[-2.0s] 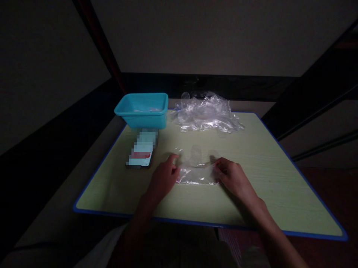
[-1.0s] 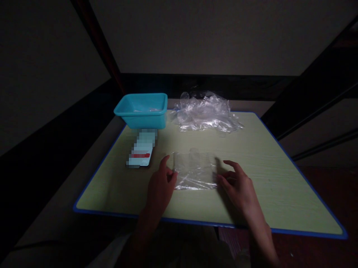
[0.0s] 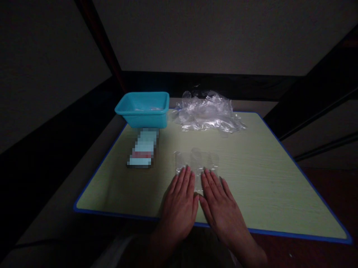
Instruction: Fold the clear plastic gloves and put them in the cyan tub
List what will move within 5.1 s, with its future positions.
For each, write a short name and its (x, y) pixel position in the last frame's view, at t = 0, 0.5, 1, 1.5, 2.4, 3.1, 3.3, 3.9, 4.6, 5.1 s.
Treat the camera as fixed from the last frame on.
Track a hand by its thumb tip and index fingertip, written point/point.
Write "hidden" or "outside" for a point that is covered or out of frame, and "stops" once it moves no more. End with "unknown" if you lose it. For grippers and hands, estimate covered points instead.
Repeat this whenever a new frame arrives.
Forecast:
clear plastic glove: (197, 167) (197, 166) (197, 163) (197, 170) (197, 170) (199, 177) (206, 194) (198, 206) (198, 203) (194, 190)
left hand: (198, 194)/(195, 173) (192, 189)/(193, 171) (192, 173)/(188, 158) (184, 181)/(189, 169) (180, 191)/(186, 184) (173, 185)/(178, 185) (170, 191)/(178, 195) (178, 174)/(178, 182) (177, 191)/(176, 165) (172, 172)/(174, 147)
right hand: (198, 196)/(199, 173) (201, 196)/(202, 171) (197, 176)/(200, 160) (210, 188)/(202, 178) (221, 189)/(213, 185) (232, 189)/(225, 189) (243, 196)/(239, 197) (220, 184)/(224, 194) (220, 187)/(219, 195) (221, 192)/(216, 195)

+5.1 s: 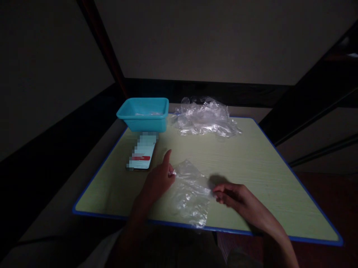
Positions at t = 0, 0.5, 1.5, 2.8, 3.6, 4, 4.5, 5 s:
clear plastic glove: (191, 193) (187, 188) (185, 188) (185, 181) (191, 183) (194, 185) (194, 178) (194, 178)
left hand: (170, 175)/(172, 151) (174, 170)/(176, 155) (168, 208)/(180, 201) (191, 205)/(192, 193) (190, 209)/(194, 197) (173, 206)/(179, 190) (169, 190)/(172, 173) (171, 183)/(171, 165)
right hand: (217, 195)/(212, 198) (210, 195)/(199, 188) (207, 208)/(203, 210) (211, 209)/(204, 211) (212, 204)/(200, 198) (219, 204)/(207, 200) (213, 179)/(219, 192) (213, 176)/(210, 178)

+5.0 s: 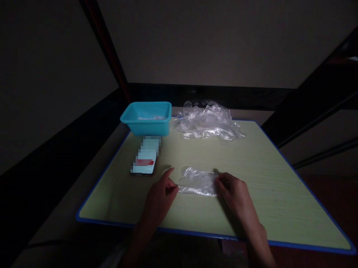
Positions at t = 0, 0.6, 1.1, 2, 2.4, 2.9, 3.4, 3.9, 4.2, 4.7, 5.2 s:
left hand: (176, 188)/(175, 170) (176, 187)/(175, 169) (174, 185)/(173, 169) (210, 191)/(203, 171) (210, 191)/(200, 170) (206, 191)/(192, 169) (206, 191)/(192, 169) (206, 191)/(192, 169) (203, 190)/(191, 167) (192, 206)/(194, 192) (193, 213)/(198, 201)
right hand: (218, 180)/(215, 183) (219, 177)/(218, 172) (222, 180)/(215, 171) (206, 191)/(204, 171) (205, 190)/(204, 171) (205, 189)/(205, 171) (204, 189)/(205, 171) (204, 189)/(205, 170) (209, 189)/(210, 167) (239, 183)/(234, 168) (225, 181)/(215, 164)

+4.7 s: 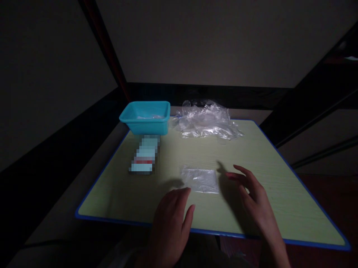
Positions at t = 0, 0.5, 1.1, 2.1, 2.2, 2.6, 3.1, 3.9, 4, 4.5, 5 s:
clear plastic glove: (200, 180) (197, 181) (197, 183) (192, 185) (192, 185) (193, 184) (193, 182) (193, 179) (193, 177) (192, 174) (192, 174)
left hand: (190, 203)/(192, 190) (191, 210)/(195, 199) (182, 192)/(186, 182) (186, 206)/(193, 209) (187, 207)/(193, 209) (191, 207)/(194, 206) (186, 202)/(194, 203) (178, 199)/(181, 176) (177, 195)/(177, 172) (181, 179)/(172, 158) (179, 180)/(180, 163)
right hand: (236, 181)/(232, 167) (222, 179)/(213, 162) (222, 189)/(214, 174) (207, 204)/(203, 208) (207, 204)/(204, 210) (206, 204)/(207, 212) (202, 203)/(192, 191) (201, 192)/(195, 195) (201, 184)/(201, 194) (195, 169)/(199, 175) (197, 168)/(194, 159)

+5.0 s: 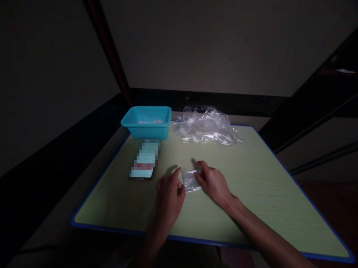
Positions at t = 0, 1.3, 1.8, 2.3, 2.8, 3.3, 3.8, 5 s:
clear plastic glove: (192, 180) (190, 175) (193, 176) (195, 167) (195, 170) (198, 170) (204, 165) (215, 162)
cyan plastic tub: (148, 122) (148, 122) (148, 122) (148, 122) (148, 122) (148, 122) (148, 122) (162, 121)
left hand: (179, 186)/(181, 169) (191, 196)/(192, 180) (190, 183)/(193, 179) (187, 165)/(187, 170) (186, 167)/(187, 160) (189, 170)/(196, 166) (179, 147)/(176, 139) (155, 134)/(152, 133)
right hand: (197, 174)/(195, 165) (197, 186)/(188, 184) (199, 177)/(193, 179) (197, 168)/(201, 152) (199, 167)/(201, 155) (200, 169)/(203, 166) (203, 165)/(200, 156) (213, 160)/(211, 152)

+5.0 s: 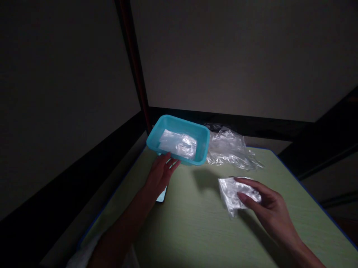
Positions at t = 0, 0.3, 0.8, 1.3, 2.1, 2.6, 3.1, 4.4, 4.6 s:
clear plastic glove: (238, 194) (268, 192) (236, 166) (225, 159) (215, 170) (215, 172) (214, 174) (205, 155) (209, 163)
cyan plastic tub: (178, 141) (200, 157) (210, 167) (208, 167) (209, 165) (211, 167) (212, 169) (184, 144) (190, 147)
left hand: (171, 154)/(169, 153) (188, 169)/(186, 166) (196, 179)/(194, 175) (197, 177)/(193, 176) (198, 177)/(197, 170) (199, 178)/(199, 172) (199, 180)/(198, 174) (179, 158)/(175, 155) (183, 161)/(181, 155)
right hand: (237, 193)/(233, 182) (265, 190)/(262, 177) (246, 165)/(234, 154) (233, 158)/(221, 140) (215, 168)/(208, 168) (212, 170)/(210, 173) (212, 170)/(204, 168) (211, 151)/(205, 152) (216, 158)/(210, 162)

